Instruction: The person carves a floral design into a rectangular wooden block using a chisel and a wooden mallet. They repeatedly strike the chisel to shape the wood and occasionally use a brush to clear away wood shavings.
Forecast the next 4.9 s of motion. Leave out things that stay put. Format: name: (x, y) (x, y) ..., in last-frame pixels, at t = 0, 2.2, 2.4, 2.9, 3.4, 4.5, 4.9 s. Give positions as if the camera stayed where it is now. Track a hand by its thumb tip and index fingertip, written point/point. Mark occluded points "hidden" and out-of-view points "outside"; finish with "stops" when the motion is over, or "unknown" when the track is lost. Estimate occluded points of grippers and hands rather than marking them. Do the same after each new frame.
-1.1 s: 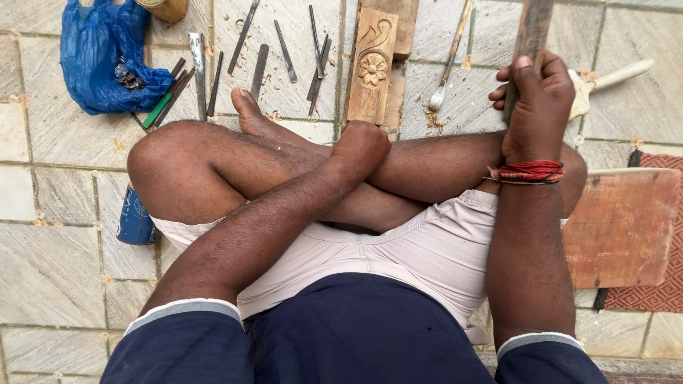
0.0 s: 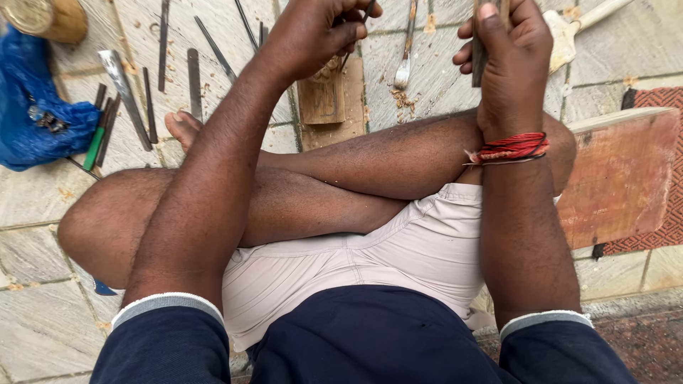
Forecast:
thin dark metal chisel: (357, 34) (345, 52) (343, 51) (342, 53) (342, 55) (323, 64) (314, 68)
flat wooden mallet stick: (488, 21) (494, 37) (485, 37) (449, 35) (483, 31) (498, 38) (501, 41)
left hand: (365, 27)/(375, 12) (356, 26)/(348, 31) (353, 22)/(342, 26) (354, 23)/(343, 28) (354, 23)/(362, 24) (318, 46)/(319, 47) (325, 66)/(319, 67)
right hand: (488, 5)/(479, 9) (465, 19)/(466, 18) (463, 21)/(466, 15) (436, 48)/(439, 37) (453, 29)/(453, 19) (479, 21)/(472, 29) (479, 22)/(474, 22)

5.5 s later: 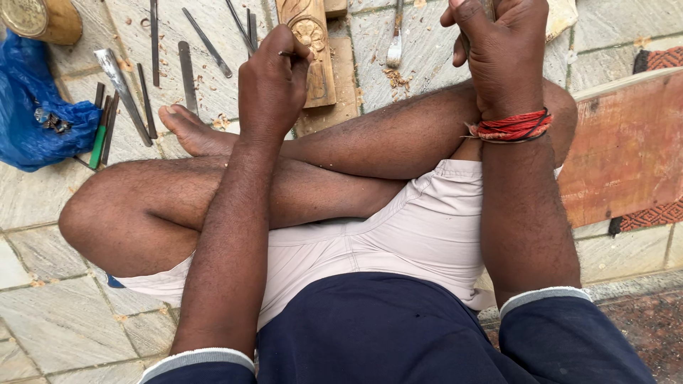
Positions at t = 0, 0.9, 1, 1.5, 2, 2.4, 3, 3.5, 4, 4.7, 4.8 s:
thin dark metal chisel: (295, 57) (270, 38) (287, 50) (285, 48) (281, 32) (291, 33) (307, 22) (248, 27) (273, 81) hidden hidden
flat wooden mallet stick: (483, 11) (475, 10) (474, 8) (472, 9) (477, 8) (473, 9) (349, 21) (418, 8) (353, 21) (238, 114) (227, 119)
left hand: (303, 49)/(296, 52) (296, 38)/(298, 42) (303, 47)/(308, 51) (297, 48)/(301, 58) (303, 40)/(295, 37) (307, 40)/(302, 33) (321, 37)/(314, 28) (272, 29)/(267, 27) (293, 67)/(287, 68) stops
right hand: outside outside outside outside (454, 0)/outside outside (383, 63)/(378, 22) (410, 32)/outside (358, 50)/outside (285, 86)/(295, 71) (280, 89)/(288, 77)

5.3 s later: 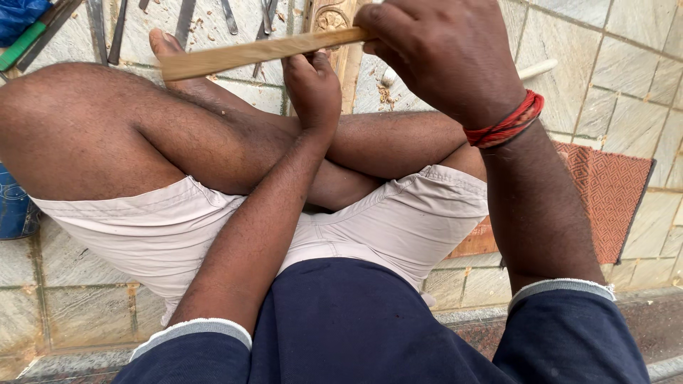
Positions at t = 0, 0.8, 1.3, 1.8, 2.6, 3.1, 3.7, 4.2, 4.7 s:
thin dark metal chisel: hidden (304, 30) (303, 33) (307, 25) (313, 26) (327, 27) hidden hidden (317, 25)
flat wooden mallet stick: (288, 47) (292, 7) (456, 10) (481, 21) (480, 28) (476, 30) (357, 24) (496, 41) (494, 44)
left hand: (317, 50)/(311, 46) (331, 34)/(329, 30) (321, 34)/(318, 29) (323, 26)/(320, 19) (326, 29)/(325, 22) (338, 34)/(342, 29) (346, 46)/(339, 33) (316, 32)/(333, 20) (328, 31)/(331, 27)
right hand: (373, 46)/(379, 26) (387, 23)/(399, 6) (448, 18)/(448, 3) (463, 8)/(459, 11) (460, 9)/(451, 18) (453, 9)/(447, 21) (420, 58)/(435, 46) (469, 21)/(476, 39) (465, 21)/(471, 43)

